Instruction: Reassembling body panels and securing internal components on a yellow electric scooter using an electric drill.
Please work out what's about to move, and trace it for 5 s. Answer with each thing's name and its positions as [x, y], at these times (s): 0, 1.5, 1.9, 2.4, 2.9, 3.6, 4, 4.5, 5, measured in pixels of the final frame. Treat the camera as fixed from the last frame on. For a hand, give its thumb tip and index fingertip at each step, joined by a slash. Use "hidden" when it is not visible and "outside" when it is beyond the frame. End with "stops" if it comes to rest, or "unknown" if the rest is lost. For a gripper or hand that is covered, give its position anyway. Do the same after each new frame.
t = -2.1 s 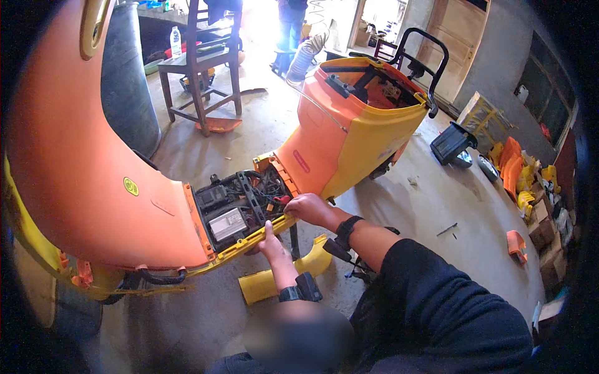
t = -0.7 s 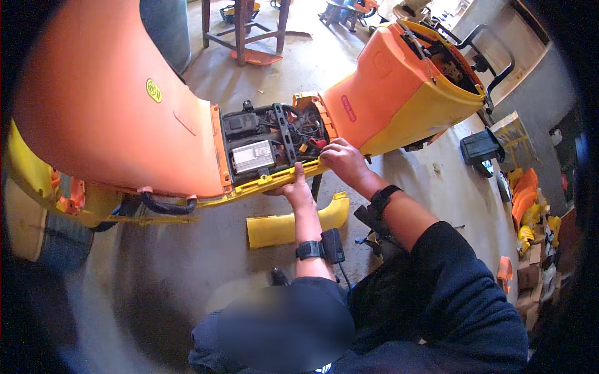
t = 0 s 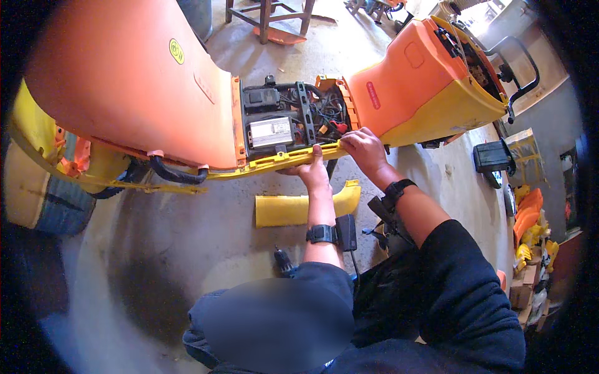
left hand: [314, 145]/[293, 149] [313, 148]/[291, 152] [313, 144]/[300, 144] [312, 143]/[297, 145] [283, 156]/[272, 156] [282, 157]/[266, 163] [286, 156]/[269, 166] [280, 156]/[270, 162] [278, 151]/[281, 160]
right hand: [345, 143]/[345, 140] [340, 145]/[341, 139] [342, 142]/[341, 139] [340, 144]/[340, 139] [344, 141]/[343, 138] [345, 142]/[344, 140] [345, 143]/[346, 139] [343, 129]/[348, 136] [333, 277]/[318, 258]

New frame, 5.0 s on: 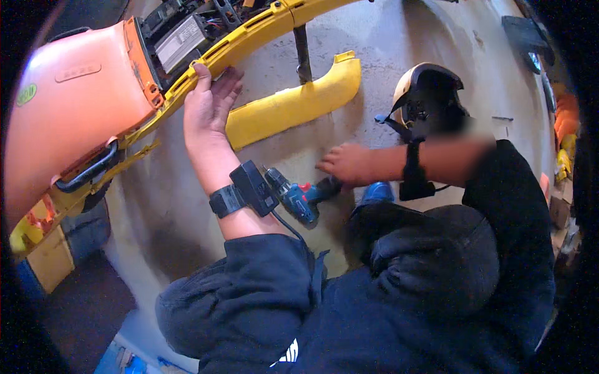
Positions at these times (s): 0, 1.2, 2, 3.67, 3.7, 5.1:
blue and black cordless drill: [300, 200] hidden outside outside outside outside
long yellow scooter side trim panel: [204, 67] [150, 110] [150, 110] [224, 63] stops
left hand: [199, 63]/[220, 66] [119, 74]/[213, 38] outside [286, 14]/[259, 25] stops

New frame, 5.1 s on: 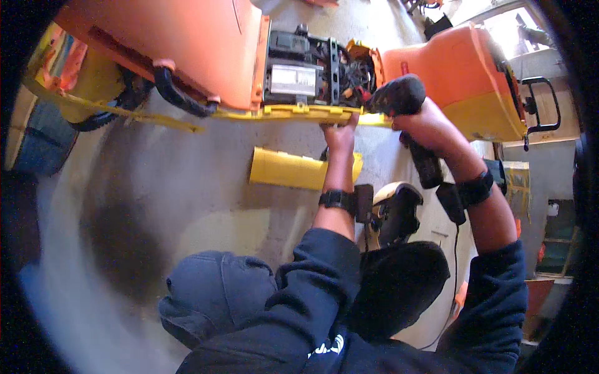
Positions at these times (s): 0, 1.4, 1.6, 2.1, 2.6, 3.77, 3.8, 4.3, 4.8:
blue and black cordless drill: [404, 103] [421, 113] [423, 111] [435, 178] [341, 243] [347, 231] stops
long yellow scooter side trim panel: [299, 114] [304, 111] [293, 110] [294, 109] [270, 104] [278, 107] [279, 106] [287, 108] [267, 101]
left hand: [358, 113]/[333, 102] [342, 105]/[340, 107] [334, 103]/[332, 109] [330, 108]/[325, 112] [277, 102]/[277, 108] [279, 106]/[275, 101] [280, 106]/[275, 101] [285, 104]/[281, 102] [277, 97]/[276, 94]
right hand: [396, 125]/[391, 114] [401, 114]/[397, 114] [404, 114]/[400, 113] [428, 200]/[420, 178] [326, 237]/[311, 236] [301, 247]/[283, 244] [301, 247]/[284, 244] [329, 228]/[317, 217] [418, 218]/[418, 211]

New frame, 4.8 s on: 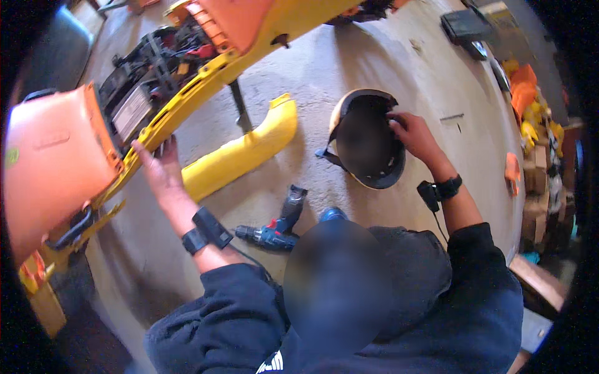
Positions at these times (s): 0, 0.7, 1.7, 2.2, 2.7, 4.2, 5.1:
left hand: [132, 144]/[145, 131] [128, 148]/[143, 135] [138, 144]/[150, 135] [150, 129]/[154, 134] [153, 126]/[154, 139] [153, 126]/[154, 137] [155, 127]/[158, 134]
right hand: [393, 123]/[389, 114] [364, 137]/[366, 135] [351, 102]/[346, 107] [147, 115]/[148, 111] [150, 114]/[145, 112] [159, 117]/[153, 115] [151, 126]/[151, 115]

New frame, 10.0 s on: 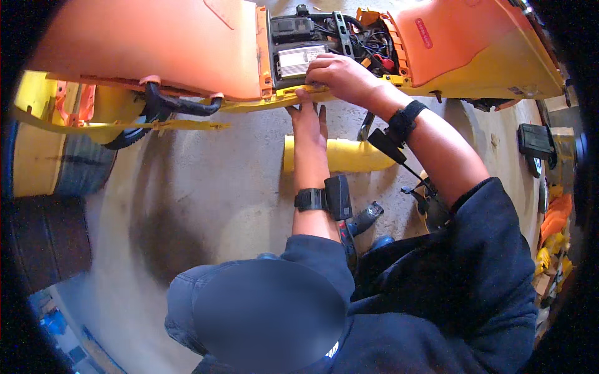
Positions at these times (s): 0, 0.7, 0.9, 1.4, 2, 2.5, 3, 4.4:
left hand: [297, 90]/[287, 93] [302, 89]/[287, 94] [302, 88]/[287, 93] [278, 93]/[271, 88] [274, 87]/[258, 97] stops

